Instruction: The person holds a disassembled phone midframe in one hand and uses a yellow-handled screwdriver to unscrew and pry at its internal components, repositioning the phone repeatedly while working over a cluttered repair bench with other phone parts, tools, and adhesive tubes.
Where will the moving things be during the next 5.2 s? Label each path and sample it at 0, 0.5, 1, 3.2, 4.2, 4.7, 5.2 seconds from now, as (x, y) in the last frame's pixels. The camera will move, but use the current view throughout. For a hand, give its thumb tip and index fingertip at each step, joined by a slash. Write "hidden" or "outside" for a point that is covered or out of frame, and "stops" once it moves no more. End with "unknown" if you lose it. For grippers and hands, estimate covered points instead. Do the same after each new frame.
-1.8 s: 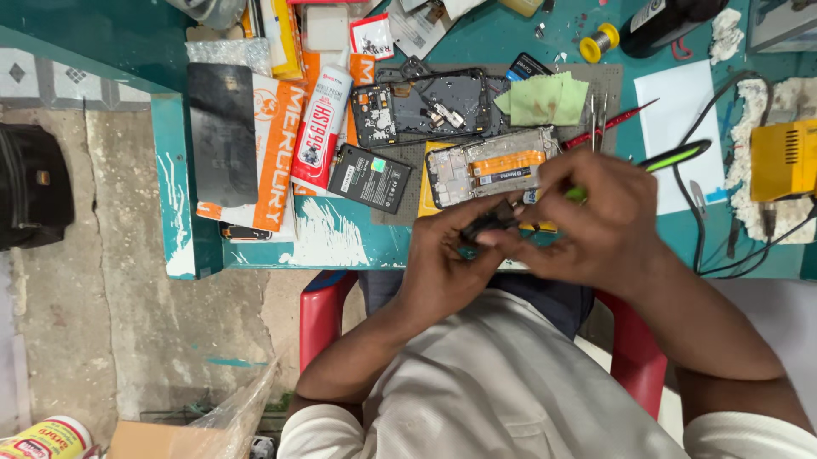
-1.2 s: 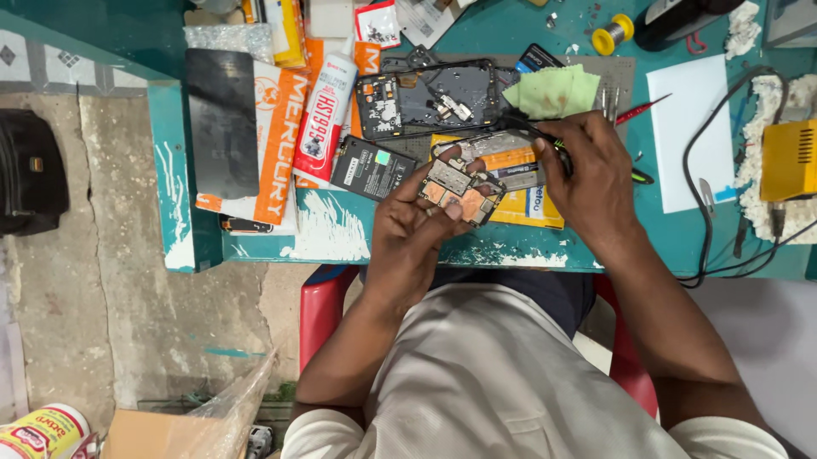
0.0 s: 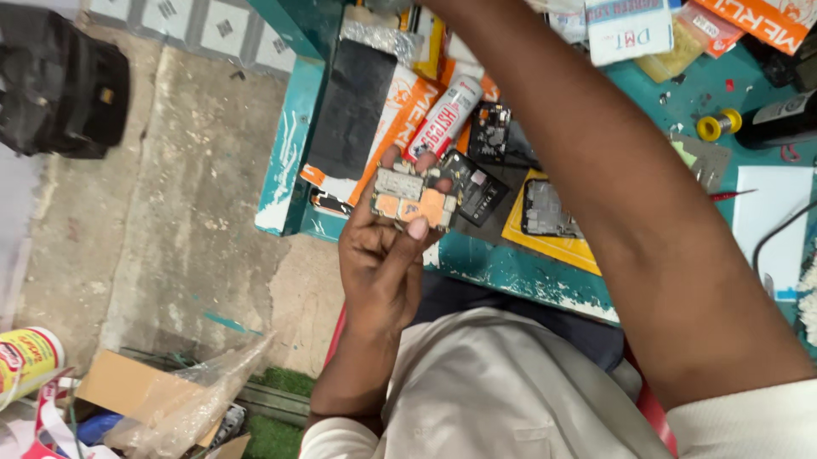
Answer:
phone circuit board with copper shields: (414, 199) (486, 186) (558, 214) (531, 241) (580, 254) (595, 272) (582, 276)
green and black toothbrush: hidden (640, 236) (640, 236) (640, 236) (709, 266) (745, 258) (721, 248)
clear plastic spray bottle: hidden (733, 173) (650, 268) hidden hidden hidden hidden
left hand: (425, 221)/(393, 151) (493, 216)/(462, 138) (567, 242)/(545, 157) (533, 262)/(527, 197) (580, 265)/(586, 215) (587, 286)/(604, 233) (583, 291)/(598, 245)

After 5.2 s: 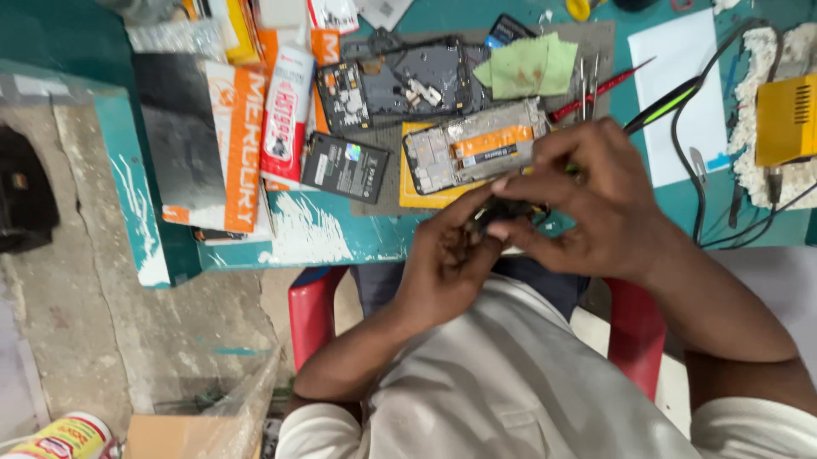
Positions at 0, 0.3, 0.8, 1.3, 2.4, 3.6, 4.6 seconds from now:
phone circuit board with copper shields: (495, 217) (497, 215) (495, 212) (501, 223) (505, 224) (503, 230) (473, 203)
green and black toothbrush: (597, 148) (617, 134) (600, 150) (612, 142) (606, 155) (606, 148) (612, 149)
left hand: (501, 232)/(501, 179) (492, 231)/(491, 174) (495, 240)/(502, 174) (487, 249)/(507, 186) (494, 246)/(507, 178) (492, 248)/(503, 199) (473, 225)/(469, 164)
right hand: (506, 208)/(522, 160) (510, 212)/(530, 167) (509, 218)/(523, 160) (511, 212)/(538, 159) (490, 221)/(520, 179) (524, 210)/(559, 157) (519, 216)/(553, 173)

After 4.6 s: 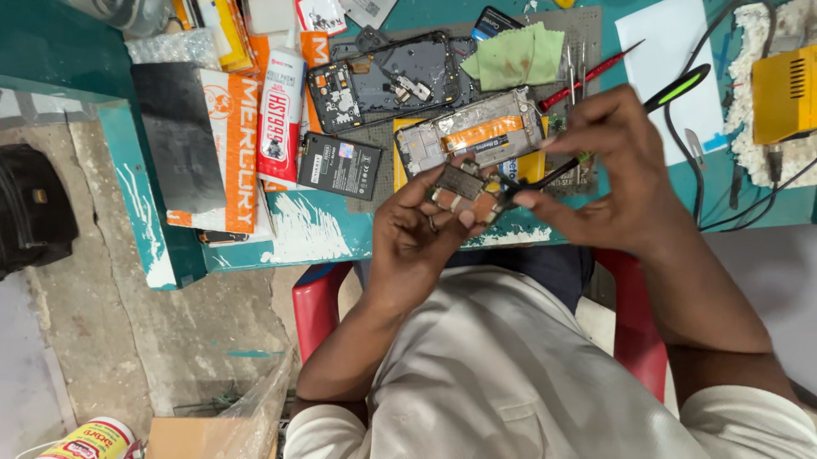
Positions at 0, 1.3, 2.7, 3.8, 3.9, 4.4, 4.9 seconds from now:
phone circuit board with copper shields: (468, 194) (465, 174) (483, 200) (490, 227) (492, 232) (461, 195) (451, 218)
green and black toothbrush: (603, 133) (588, 141) (588, 204) (576, 148) (572, 158) (533, 204) (529, 216)
left hand: (469, 216)/(462, 156) (456, 189)/(438, 185) (481, 257)/(472, 142) (482, 293)/(490, 180) (482, 291)/(488, 178) (482, 238)/(432, 159) (468, 283)/(431, 165)
right hand: (514, 204)/(543, 159) (486, 197)/(514, 160) (501, 232)/(506, 234) (499, 270)/(514, 248) (495, 266)/(514, 239) (482, 239)/(502, 227) (492, 234)/(515, 221)

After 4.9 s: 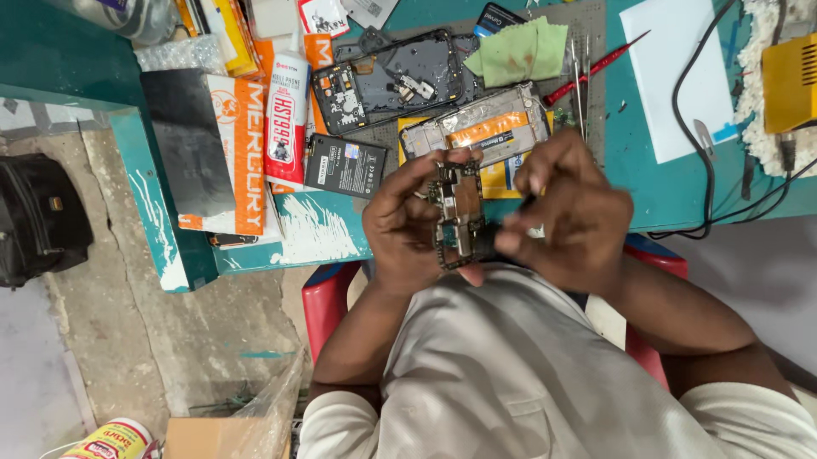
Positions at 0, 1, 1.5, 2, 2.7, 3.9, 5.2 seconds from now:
phone circuit board with copper shields: (458, 214) (483, 233) (499, 214) (493, 220) (489, 220) (454, 213) (433, 233)
green and black toothbrush: (536, 210) (590, 141) (564, 142) (562, 160) (568, 152) (537, 208) (651, 40)
left hand: (476, 279)/(437, 162) (462, 298)/(485, 174) (496, 264)/(501, 166) (494, 277)/(485, 168) (491, 290)/(482, 171) (424, 260)/(453, 148) (423, 277)/(428, 185)
right hand: (500, 229)/(523, 216) (503, 264)/(520, 244) (482, 245)/(503, 217) (493, 209)/(520, 192) (503, 189)/(535, 180) (481, 228)/(508, 221) outside

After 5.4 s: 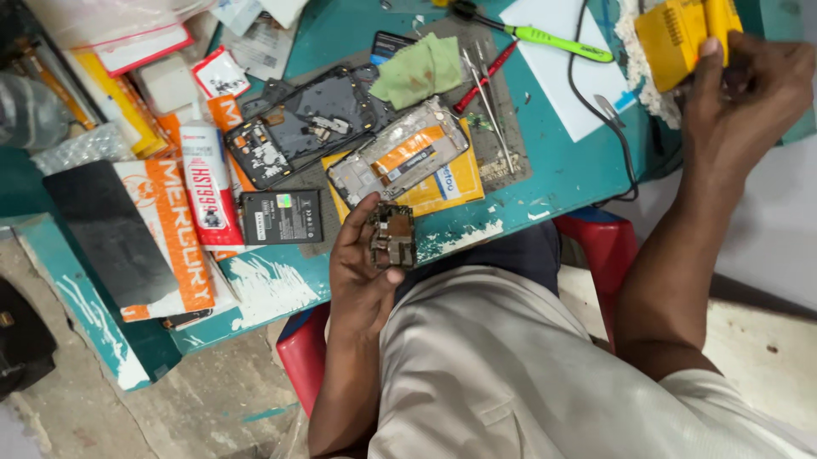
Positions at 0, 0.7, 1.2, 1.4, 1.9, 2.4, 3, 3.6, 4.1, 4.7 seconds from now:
phone circuit board with copper shields: (393, 236) (477, 245) (459, 224) (458, 228) (466, 250) (438, 259) (391, 223) stops
yellow-handled soldering iron: (723, 26) (488, 151) (441, 155) (443, 152) (457, 170) (536, 112) (493, 261) (479, 274) (479, 278) (481, 269)
left hand: (401, 277)/(375, 200) (465, 294)/(484, 198) (450, 275)/(462, 171) (441, 278)/(463, 168) (445, 303)/(473, 198) (414, 317)/(449, 200) (372, 288)/(393, 153) (383, 285)/(396, 153) (388, 285)/(391, 156) (385, 292)/(393, 161)
right hand: (717, 68)/(733, 53) (524, 179)/(543, 176) (524, 255)/(539, 245) (499, 309)/(472, 274) (523, 230)/(526, 176) (585, 165)/(578, 143) (523, 280)/(515, 253) (508, 287)/(494, 272) (511, 291)/(494, 275) (501, 282)/(497, 269)

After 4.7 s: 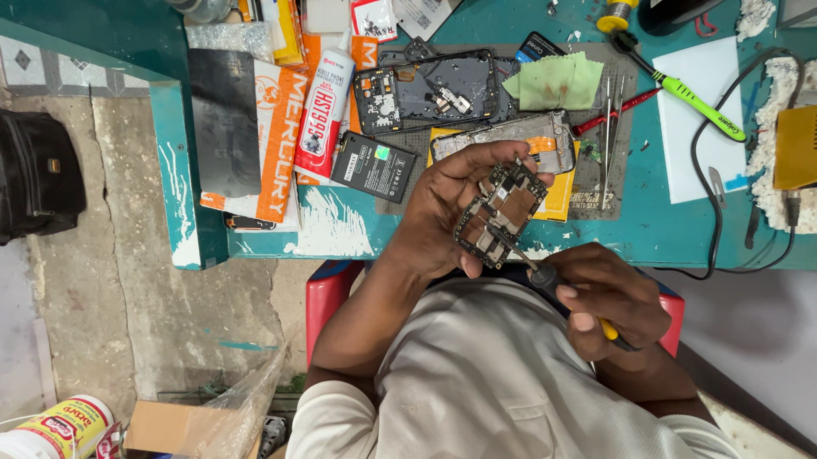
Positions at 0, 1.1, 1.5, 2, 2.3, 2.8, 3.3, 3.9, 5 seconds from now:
yellow-handled soldering iron: (555, 287) (547, 297) (547, 299) (548, 302) (554, 291) (559, 286) (557, 285) (555, 292) (542, 302)
right hand: (571, 307)/(568, 293) (557, 316)/(553, 306) (554, 320)/(552, 310) (559, 322)/(557, 312) (565, 314)/(562, 299) (577, 312)/(569, 293) (570, 310)/(570, 284) (571, 320)/(569, 292) (545, 329)/(554, 306)

